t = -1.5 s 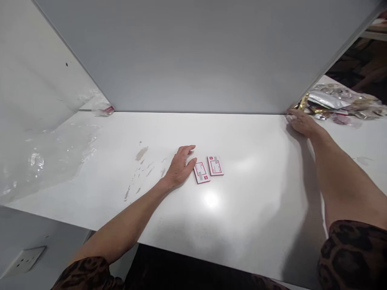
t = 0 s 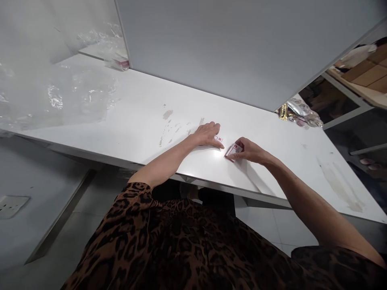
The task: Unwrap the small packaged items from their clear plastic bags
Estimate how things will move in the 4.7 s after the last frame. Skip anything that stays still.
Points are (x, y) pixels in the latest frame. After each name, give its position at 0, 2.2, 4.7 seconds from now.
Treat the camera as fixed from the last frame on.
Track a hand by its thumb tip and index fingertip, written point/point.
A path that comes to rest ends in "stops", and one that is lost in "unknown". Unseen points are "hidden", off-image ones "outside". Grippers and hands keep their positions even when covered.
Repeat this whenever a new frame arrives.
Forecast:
left hand: (223, 149)/(217, 134) (228, 134)/(226, 127) (158, 100)/(152, 93)
right hand: (226, 157)/(235, 147) (278, 122)/(284, 119) (227, 178)/(222, 168)

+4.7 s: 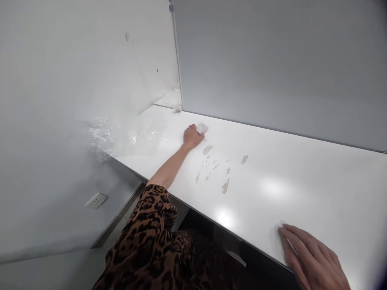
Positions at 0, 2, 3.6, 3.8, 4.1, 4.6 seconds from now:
red and white boxed pack: (177, 109) (193, 121) (269, 160) (265, 159) (259, 159) (273, 169)
clear plastic bag with printed marks: (177, 107) (194, 120) (290, 168) (286, 167) (267, 175) (278, 187)
crinkled clear plastic bag: (202, 128) (260, 162) stops
left hand: (202, 134)/(197, 128) (191, 126)/(191, 121) (272, 142)/(275, 146) unknown
right hand: (288, 251)/(278, 230) (295, 252)/(285, 227) (295, 159)/(289, 159) (297, 163)/(290, 159) (311, 193)/(288, 180) unknown

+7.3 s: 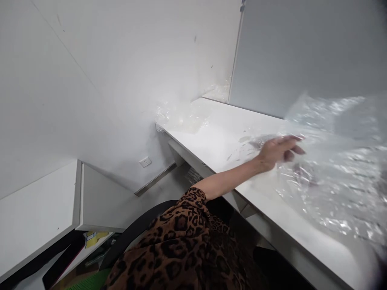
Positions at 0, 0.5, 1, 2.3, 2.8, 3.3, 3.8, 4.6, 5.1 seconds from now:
clear plastic bag with printed marks: (336, 165) (180, 100) (181, 112) stops
crinkled clear plastic bag: (261, 142) (261, 142) (261, 142) (317, 161) (327, 171) (336, 166) (311, 159) (321, 176) (318, 170)
left hand: (298, 139)/(305, 137) (175, 106)/(173, 105) (204, 121)/(196, 114) (317, 147)/(309, 145) (328, 172)/(322, 172) (323, 169)/(331, 166) (305, 147)/(313, 149) (320, 159)/(319, 163) (274, 137)/(284, 139)

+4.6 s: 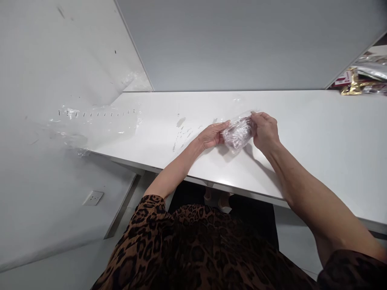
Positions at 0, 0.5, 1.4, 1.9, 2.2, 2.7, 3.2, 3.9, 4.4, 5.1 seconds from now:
crinkled clear plastic bag: (238, 132) (235, 129) (218, 122) (219, 123) (221, 123) (222, 119) (227, 118) (228, 116) (219, 117) (210, 120)
small brown wrapped item: hidden hidden hidden hidden hidden (230, 113) (234, 111) (235, 108) (227, 113) (208, 112)
left hand: (232, 120)/(233, 123) (200, 114)/(206, 113) (224, 116)/(220, 117) (222, 112)/(223, 117) (226, 113)/(228, 119) (224, 117)/(221, 119) (181, 104)/(191, 101) (227, 117)/(231, 118) (222, 117)/(224, 116) (202, 112)/(205, 113)
right hand: (247, 110)/(254, 120) (260, 106)/(260, 114) (235, 121)/(246, 111) (251, 111)/(254, 112) (224, 130)/(229, 118) (228, 124)/(233, 116) (243, 114)/(236, 116) (243, 114)/(242, 118) (240, 115)/(246, 122) (253, 108)/(253, 105)

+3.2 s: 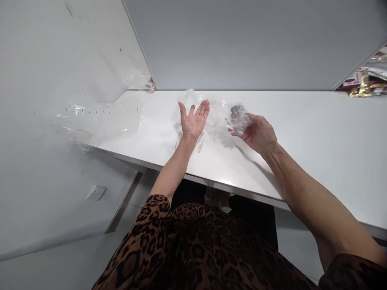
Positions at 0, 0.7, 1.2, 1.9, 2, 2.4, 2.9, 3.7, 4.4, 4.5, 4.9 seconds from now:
crinkled clear plastic bag: (230, 118) (231, 115) (221, 116) (213, 119) (210, 117) (227, 128) (232, 121) (223, 126) (225, 129) (224, 129) (213, 128)
small brown wrapped item: (236, 110) (237, 108) (230, 112) (211, 111) (217, 112) (222, 113) (229, 116) (215, 114) (223, 119) (224, 120) (214, 119)
small pink wrapped item: hidden hidden hidden hidden hidden hidden (247, 123) (227, 118) (231, 130) (229, 133) (225, 136)
left hand: (184, 102)/(194, 100) (229, 116)/(233, 118) (224, 116)/(226, 115) (205, 111)/(208, 112) (211, 112)/(214, 114) (225, 109)/(222, 116) (207, 113)/(207, 117) (207, 111)/(211, 110) (209, 111)/(215, 113) (214, 113)/(219, 113) (203, 112)/(208, 108)
right hand: (245, 114)/(238, 116) (246, 113)/(245, 118) (243, 114)/(249, 122) (256, 107)/(256, 104) (226, 131)/(232, 122) (233, 122)/(239, 127) (255, 113)/(260, 117) (248, 116)/(253, 118) (259, 105)/(261, 115) (256, 109)/(260, 117) (262, 113)/(269, 112)

